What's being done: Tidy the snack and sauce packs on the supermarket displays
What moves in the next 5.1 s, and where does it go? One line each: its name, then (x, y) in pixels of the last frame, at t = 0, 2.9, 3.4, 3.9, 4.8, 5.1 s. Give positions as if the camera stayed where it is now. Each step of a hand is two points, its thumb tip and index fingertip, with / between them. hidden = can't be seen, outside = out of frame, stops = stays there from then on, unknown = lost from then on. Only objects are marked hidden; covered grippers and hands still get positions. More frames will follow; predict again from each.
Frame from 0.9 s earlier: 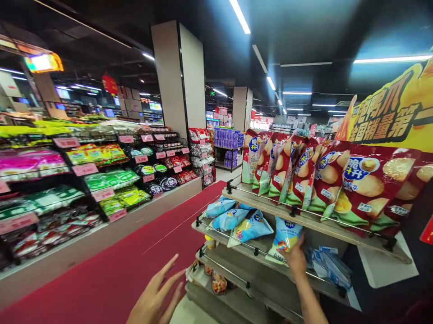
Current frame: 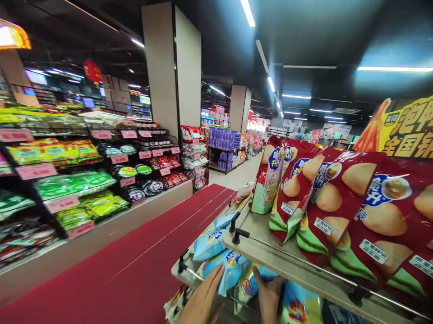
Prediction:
light blue snack bag: (302, 305) hidden (312, 316) (311, 319) (303, 310) (305, 310)
light blue snack bag: hidden (251, 274) (248, 275) (253, 280) (266, 284) (250, 270)
left hand: (214, 300)/(223, 269) (263, 260)/(262, 246) (253, 271)/(250, 261) (256, 277)/(249, 261) (267, 289)/(261, 271) (205, 308)/(226, 279)

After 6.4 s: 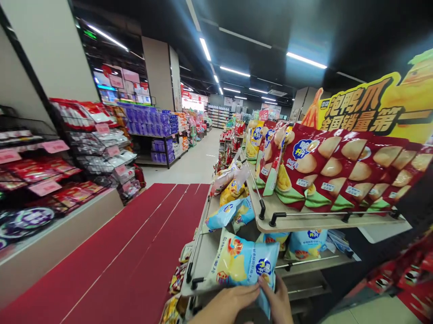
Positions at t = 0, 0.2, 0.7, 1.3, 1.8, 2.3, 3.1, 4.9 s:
light blue snack bag: (244, 264) (264, 275) (256, 253) (245, 239) (270, 244) (261, 245) stops
light blue snack bag: (224, 215) (224, 215) (224, 215) (224, 215) (224, 215) (224, 215) (222, 220) (227, 205)
left hand: outside/(266, 293) (243, 286)/(250, 241) (247, 262)/(243, 247) (242, 246)/(235, 232) (261, 253)/(256, 235) (223, 265)/(228, 250) (155, 260)/(171, 249) (168, 268)/(181, 259)
right hand: (263, 276)/(263, 269) (280, 289)/(280, 264) (300, 266)/(305, 245) (268, 254)/(267, 243) (269, 255)/(283, 238) (244, 271)/(242, 259) (218, 220)/(228, 214) (186, 271)/(194, 246)

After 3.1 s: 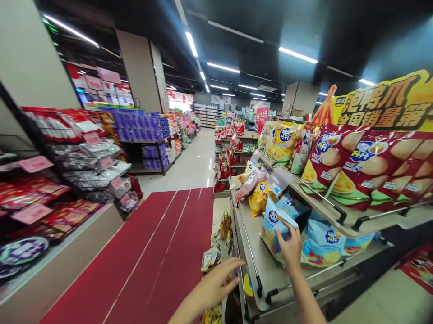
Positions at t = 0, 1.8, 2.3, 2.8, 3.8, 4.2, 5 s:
light blue snack bag: (277, 227) (272, 213) stops
left hand: (239, 280)/(246, 265) (248, 285)/(254, 273) (190, 258)/(199, 253) (102, 251)/(119, 248) (195, 195)/(200, 197) (209, 185)/(214, 188) (215, 187)/(218, 190)
right hand: (279, 229)/(283, 221) (252, 282)/(251, 257) unknown

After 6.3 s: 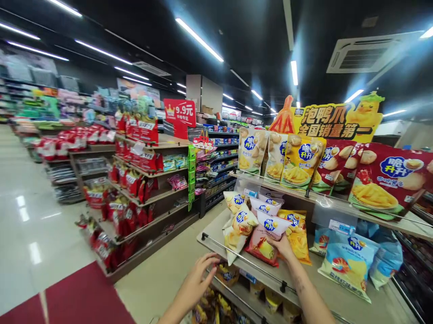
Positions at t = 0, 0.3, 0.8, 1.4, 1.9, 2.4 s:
pink snack bag: (268, 238) (267, 235) (268, 238) (268, 238) (249, 233) (248, 230)
cream potato snack bag: (238, 233) (238, 233) (236, 228) (223, 215) (227, 221) (225, 218)
cream potato snack bag: (235, 202) (235, 202) (234, 200) (234, 193) stops
left hand: (216, 267)/(221, 263) (219, 229)/(222, 226) (237, 207)/(236, 203) (223, 198)/(227, 197) (231, 211)/(231, 205) (222, 217)/(216, 203)
right hand: (269, 237)/(275, 225) (252, 244)/(262, 236) (230, 234)/(245, 229) (219, 226)/(235, 215) (245, 237)/(270, 229) (276, 233)/(301, 232)

